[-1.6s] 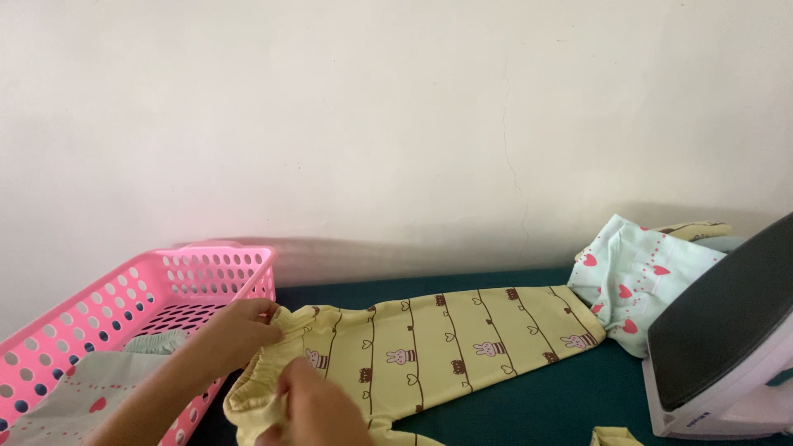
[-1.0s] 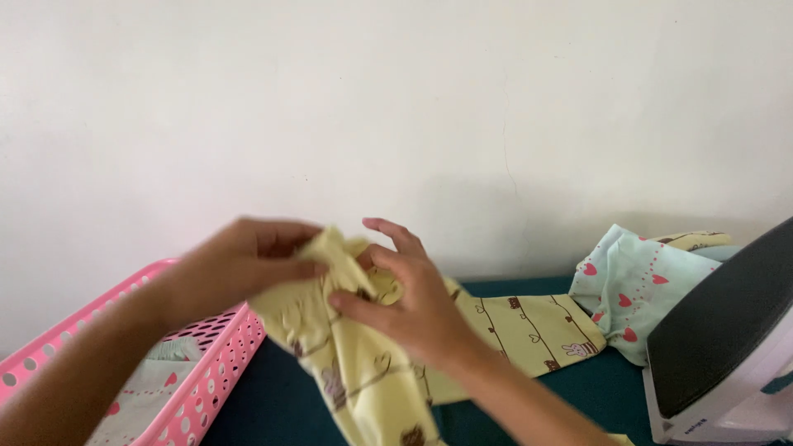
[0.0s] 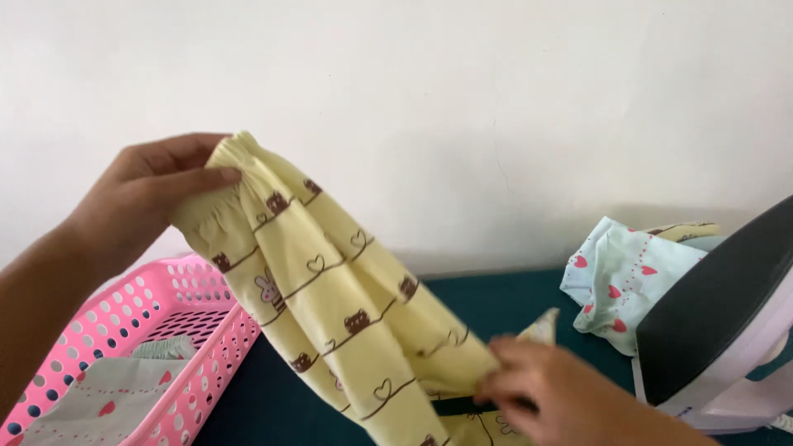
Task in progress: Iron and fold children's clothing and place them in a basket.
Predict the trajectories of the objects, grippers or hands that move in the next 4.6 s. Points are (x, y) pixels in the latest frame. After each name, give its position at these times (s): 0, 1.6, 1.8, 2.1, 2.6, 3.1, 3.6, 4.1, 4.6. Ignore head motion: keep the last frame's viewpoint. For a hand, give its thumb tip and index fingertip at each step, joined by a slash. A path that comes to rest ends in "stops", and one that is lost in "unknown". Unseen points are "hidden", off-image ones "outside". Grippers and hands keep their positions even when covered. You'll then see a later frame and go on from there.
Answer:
yellow patterned children's pants: (347, 310) (353, 373) (351, 370) (408, 343) (419, 391) (420, 386) (410, 383) (409, 382) (415, 382)
left hand: (227, 170)/(243, 153) (162, 258)/(176, 245) (149, 263)/(166, 246) (126, 259)/(150, 266) (232, 334)/(210, 323) (286, 353)/(283, 344) (315, 341)/(318, 337) (348, 355)/(351, 352) (386, 375)/(381, 363)

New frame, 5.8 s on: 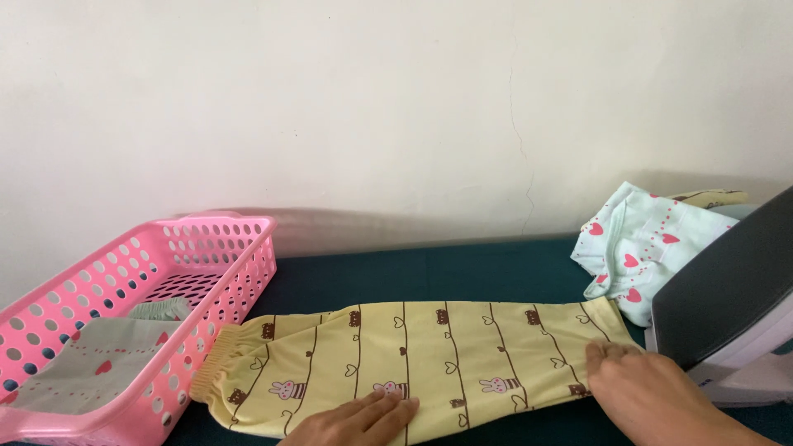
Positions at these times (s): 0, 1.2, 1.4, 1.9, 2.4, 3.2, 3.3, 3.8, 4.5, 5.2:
purple clothes iron: (737, 310) (737, 310) (737, 310) (757, 296) outside outside outside (791, 247) (784, 264) (781, 269)
left hand: (391, 429)/(407, 400) (336, 374)/(310, 331) (336, 373)/(307, 332) (576, 442)/(559, 393) (625, 396)/(608, 386) (613, 372)/(603, 369) (606, 363)/(601, 363) (611, 394)/(629, 361) (613, 387)/(615, 357) (654, 388)/(630, 372)
right hand: (620, 387)/(605, 346) (509, 355)/(545, 313) (549, 363)/(546, 325) (774, 321)/(789, 301) outside outside outside outside/(792, 183) (777, 220)/(768, 202) (783, 224)/(765, 212)

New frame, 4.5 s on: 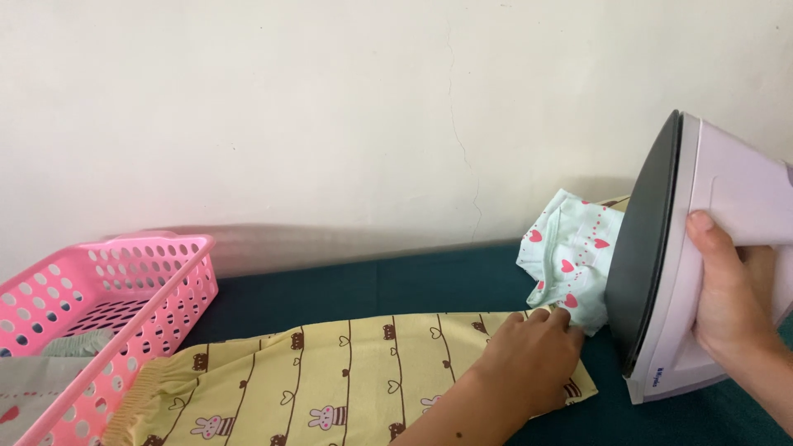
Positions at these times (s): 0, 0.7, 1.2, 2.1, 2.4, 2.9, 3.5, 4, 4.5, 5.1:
purple clothes iron: (691, 260) (691, 265) (690, 267) (540, 309) (487, 366) (482, 370) (490, 353) (499, 353) (479, 356) (389, 364)
left hand: (560, 385)/(561, 355) (596, 383)/(576, 368) (596, 378)/(594, 367) (380, 390)/(367, 335) (369, 444)/(340, 328) outside/(345, 336) outside/(343, 339) outside/(343, 338) (325, 378)/(306, 322) (222, 362)/(224, 336)
right hand: (689, 219)/(684, 201) (695, 222)/(683, 210) (692, 224)/(682, 213) (479, 330)/(487, 272) (420, 422)/(427, 348) (429, 426)/(430, 349) (436, 413)/(441, 339) (445, 413)/(451, 343) (416, 419)/(427, 342) (318, 424)/(338, 342)

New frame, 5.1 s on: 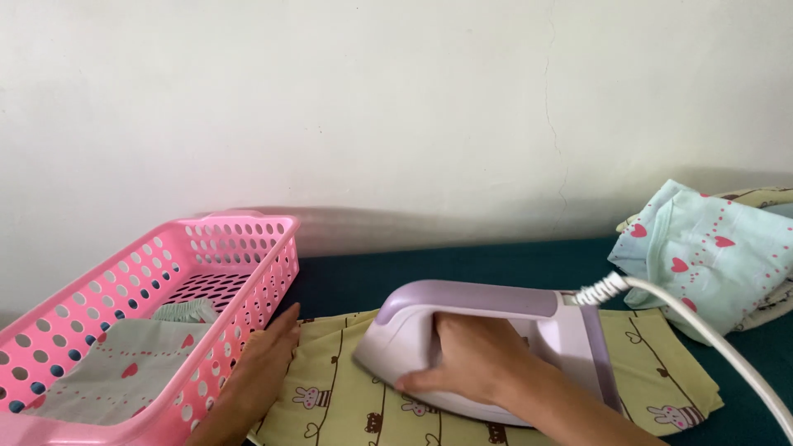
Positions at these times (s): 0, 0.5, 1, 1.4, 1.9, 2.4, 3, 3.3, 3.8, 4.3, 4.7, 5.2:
purple clothes iron: (489, 353) (410, 369) (392, 357) (414, 363) (621, 339) (580, 384) (536, 379) (530, 383) (632, 334) (609, 352) (579, 364) (509, 354)
left hand: (302, 333)/(301, 309) (267, 317)/(286, 312) (255, 314)/(276, 306) (271, 321)/(287, 309) (310, 359)/(307, 322) (362, 441)/(357, 347) (352, 401)/(358, 350) (343, 401)/(356, 353) (340, 398)/(348, 352) (346, 392)/(351, 340) (342, 392)/(346, 340) (330, 373)/(341, 346)
right hand: (402, 403)/(415, 326) (346, 430)/(346, 337) (316, 422)/(330, 333) (331, 402)/(352, 320) (510, 349)/(552, 304) (517, 444)/(527, 363) (448, 444)/(453, 350) outside/(442, 351) (516, 336)/(571, 303) (516, 401)/(526, 327) (507, 433)/(504, 352) (418, 402)/(434, 327)

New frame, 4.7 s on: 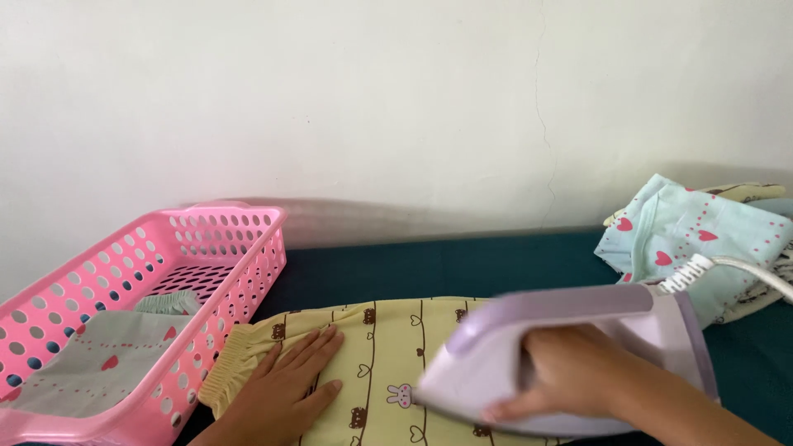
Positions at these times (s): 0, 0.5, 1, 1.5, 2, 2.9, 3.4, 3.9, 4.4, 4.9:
yellow patterned children's pants: (409, 359) (409, 359) (409, 359) (409, 359) (409, 359) (417, 358) (437, 356) (428, 362) (400, 369) (400, 369)
purple clothes iron: (570, 359) (501, 350) (437, 352) (406, 357) (596, 330) outside outside outside (781, 276) (640, 336)
left hand: (333, 388)/(338, 336) (321, 369)/(333, 342) (256, 311)/(280, 300) (268, 327)/(280, 310) (275, 332)/(278, 314) (631, 357)/(618, 341) (683, 369)/(665, 351) (418, 322)/(416, 327) (397, 377)/(382, 300) (391, 354)/(352, 331)
right hand: (498, 428)/(496, 348) (410, 398)/(426, 322) (348, 388)/(366, 317) (325, 399)/(345, 315) (496, 347)/(523, 294) outside (707, 366)/(701, 347) outside (755, 241)/(761, 218) (543, 347)/(570, 314)

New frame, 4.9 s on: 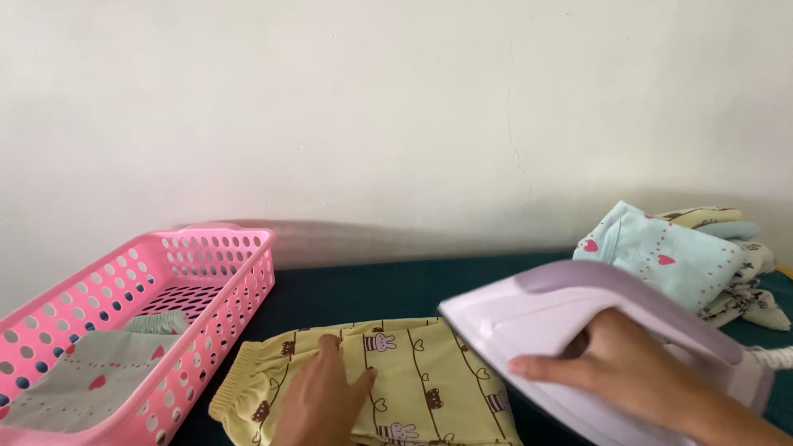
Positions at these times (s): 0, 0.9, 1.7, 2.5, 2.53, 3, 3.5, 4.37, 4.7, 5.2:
yellow patterned children's pants: (384, 390) (384, 390) (344, 393) (366, 387) (366, 387) (372, 386) stops
purple clothes iron: (607, 353) (554, 392) (493, 361) (564, 389) (566, 389) (574, 380) (576, 373) (586, 369) (589, 380) (597, 372)
left hand: (373, 373)/(335, 349) (357, 352)/(333, 342) (352, 340)/(341, 341) (347, 341)/(336, 340) (346, 341)/(336, 340) (345, 340)/(331, 334) (363, 352)/(374, 331) (358, 349)/(373, 331) stops
right hand: (516, 365)/(545, 332) (465, 396)/(491, 341) (406, 415)/(417, 342) (496, 441)/(494, 370) outside/(494, 386) (499, 433)/(503, 355) (491, 421)/(501, 345) (504, 424)/(511, 345) (520, 428)/(522, 353) (516, 424)/(525, 352)

